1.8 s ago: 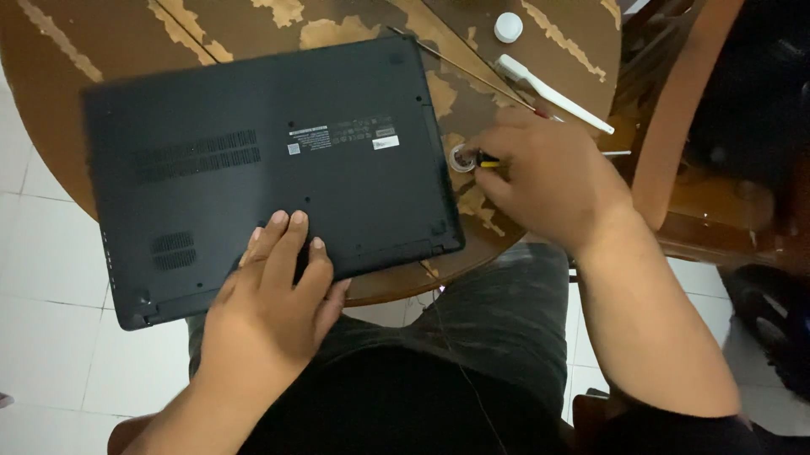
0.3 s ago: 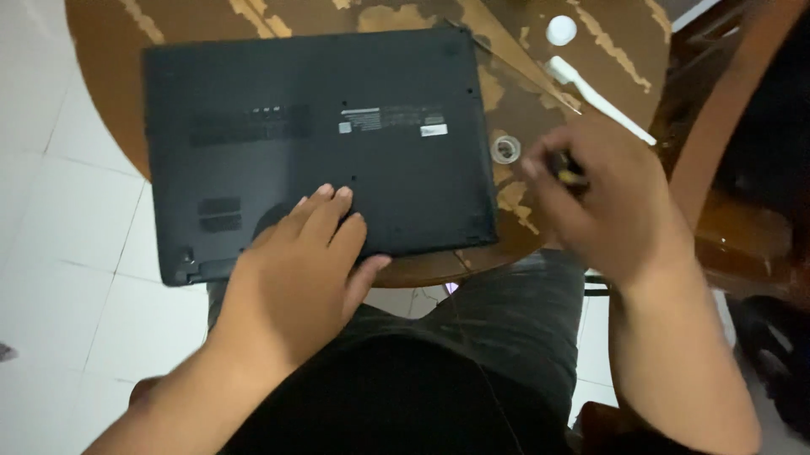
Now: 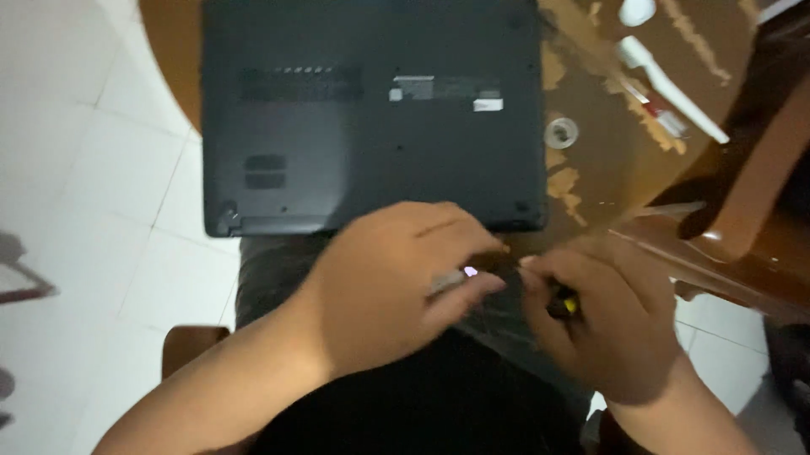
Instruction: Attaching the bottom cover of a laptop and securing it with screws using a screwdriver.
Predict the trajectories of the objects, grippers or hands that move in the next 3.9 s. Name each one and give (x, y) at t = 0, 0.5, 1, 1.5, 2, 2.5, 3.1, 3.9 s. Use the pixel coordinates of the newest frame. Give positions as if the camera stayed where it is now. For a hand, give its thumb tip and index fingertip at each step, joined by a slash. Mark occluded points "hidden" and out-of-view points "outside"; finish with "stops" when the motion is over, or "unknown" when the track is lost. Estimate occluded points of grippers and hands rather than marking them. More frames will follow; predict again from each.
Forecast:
yellow and black screwdriver: (564, 303) (558, 331) (574, 349) (733, 354) (731, 348) (725, 334) (751, 274) (680, 224)
tiny screw: hidden hidden hidden (529, 260) (539, 281) (539, 272) (539, 233) (548, 211)
left hand: (493, 277)/(491, 249) (514, 299)/(527, 290) (529, 297)/(539, 295) (525, 268)/(530, 264) (538, 282)/(545, 274) (539, 277)/(542, 271) (534, 253)/(533, 198) (533, 232)/(535, 193)
right hand: (533, 270)/(536, 265) (526, 297)/(534, 293) (552, 320)/(545, 295) (771, 384)/(736, 332) (652, 385)/(751, 323) (722, 388)/(731, 316) outside/(769, 263) (712, 212)/(759, 216)

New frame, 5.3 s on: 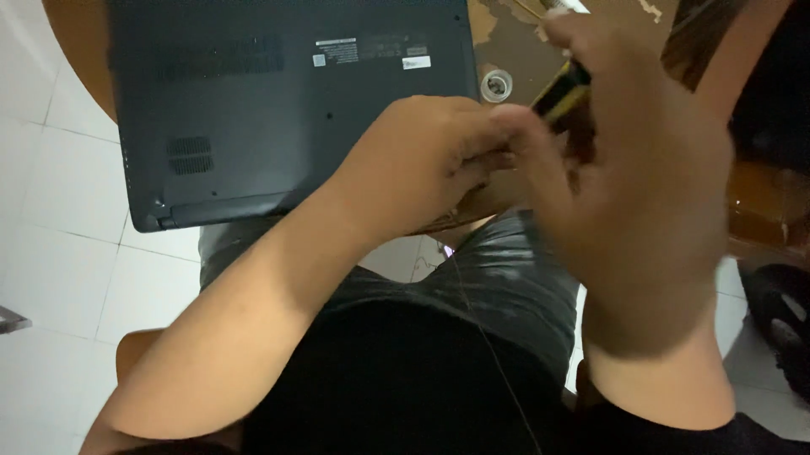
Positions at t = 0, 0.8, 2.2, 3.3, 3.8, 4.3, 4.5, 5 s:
yellow and black screwdriver: (547, 106) (572, 125) hidden (536, 196) (529, 202) hidden hidden hidden
left hand: (487, 164)/(492, 159) (517, 173)/(497, 169) (495, 167)/(512, 166) (485, 183)/(472, 134) (467, 188)/(474, 137) (467, 172)/(476, 141) (463, 206)/(471, 145) (67, 214)/(53, 193)
right hand: (514, 101)/(555, 25) (563, 114)/(580, 46) (544, 131)/(517, 115) (502, 195)/(501, 154) (493, 197)/(499, 169) (508, 196)/(482, 175) (507, 198)/(478, 176) (502, 217)/(480, 188)

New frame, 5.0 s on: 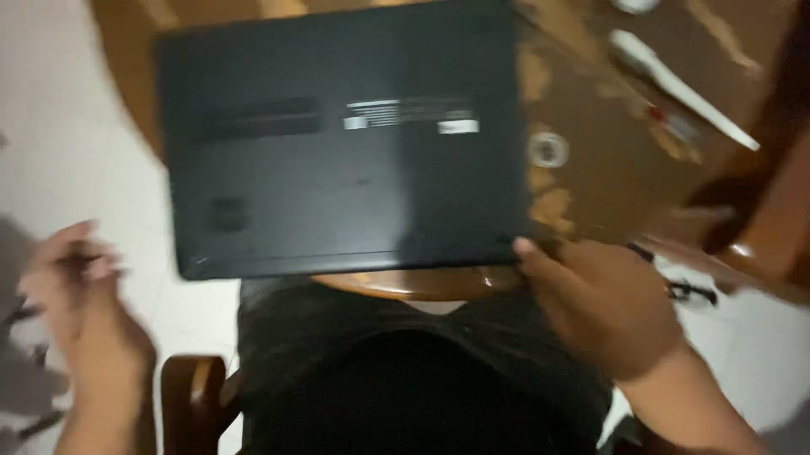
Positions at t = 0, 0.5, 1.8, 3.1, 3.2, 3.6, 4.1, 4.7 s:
yellow and black screwdriver: hidden hidden (691, 201) (772, 145) (784, 147) (767, 145) (752, 146) (805, 150)
tiny screw: hidden hidden hidden (584, 125) (601, 122) (603, 119) (592, 133) (644, 113)
left hand: (104, 258)/(93, 234) (179, 283)/(201, 271) (238, 278)/(253, 279) (374, 275)/(368, 226) (461, 236)/(461, 188) (587, 191)/(585, 149) (588, 160)/(584, 163) (550, 125)/(564, 133)
right hand: (540, 275)/(517, 248) (547, 253)/(549, 252) (740, 210)/outside outside outside outside outside outside

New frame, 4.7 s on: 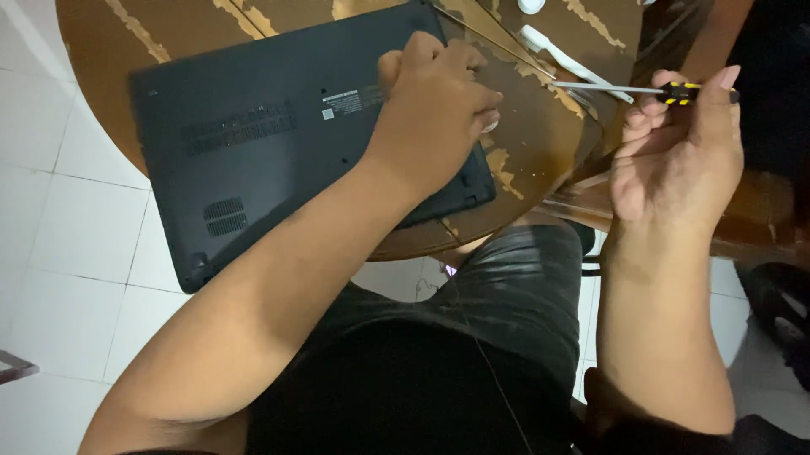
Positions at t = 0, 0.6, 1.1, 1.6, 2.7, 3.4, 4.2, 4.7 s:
yellow and black screwdriver: (662, 92) (669, 100) (665, 108) (682, 114) (687, 124) (695, 128) (599, 160) (221, 230)
tiny screw: (553, 83) (537, 103) (516, 120) (511, 117) (507, 118) (508, 122) (444, 196) (159, 284)
left hand: (486, 101)/(498, 108) (502, 124)/(503, 91) (511, 134)/(512, 122) (495, 120)/(504, 115) (493, 127)/(499, 109) (497, 131)/(497, 117) (139, 290)/(104, 270) (206, 279)/(203, 310)
right hand: (732, 73)/(697, 89) (748, 79)/(717, 90) (750, 89)/(722, 94) (771, 101)/(750, 100) (784, 123)/(766, 111) (790, 129)/(773, 114) (551, 172)/(569, 167) (211, 223)/(227, 209)

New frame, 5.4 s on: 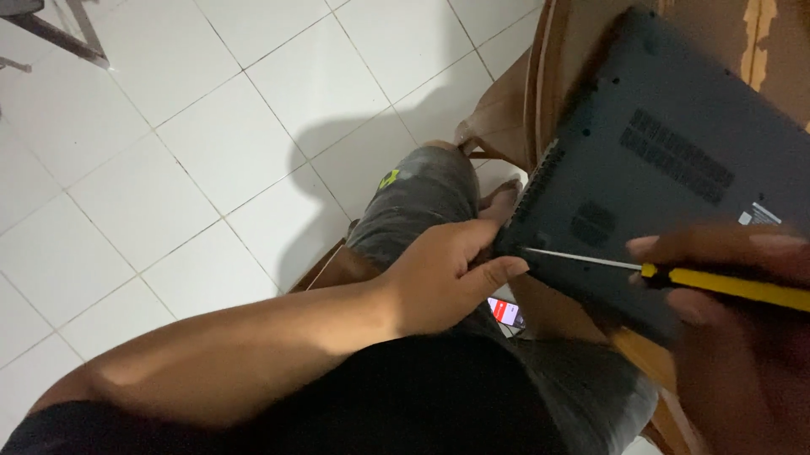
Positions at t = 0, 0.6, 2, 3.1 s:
yellow and black screwdriver: (653, 270) (623, 275) (669, 265) (674, 295)
left hand: (521, 262)/(494, 266) (521, 260)/(485, 271) (586, 272)/(601, 267) (480, 220)/(522, 183)
right hand: (668, 274)/(656, 247) (625, 277)/(632, 248) (626, 275)/(689, 224) (656, 307)/(670, 274)

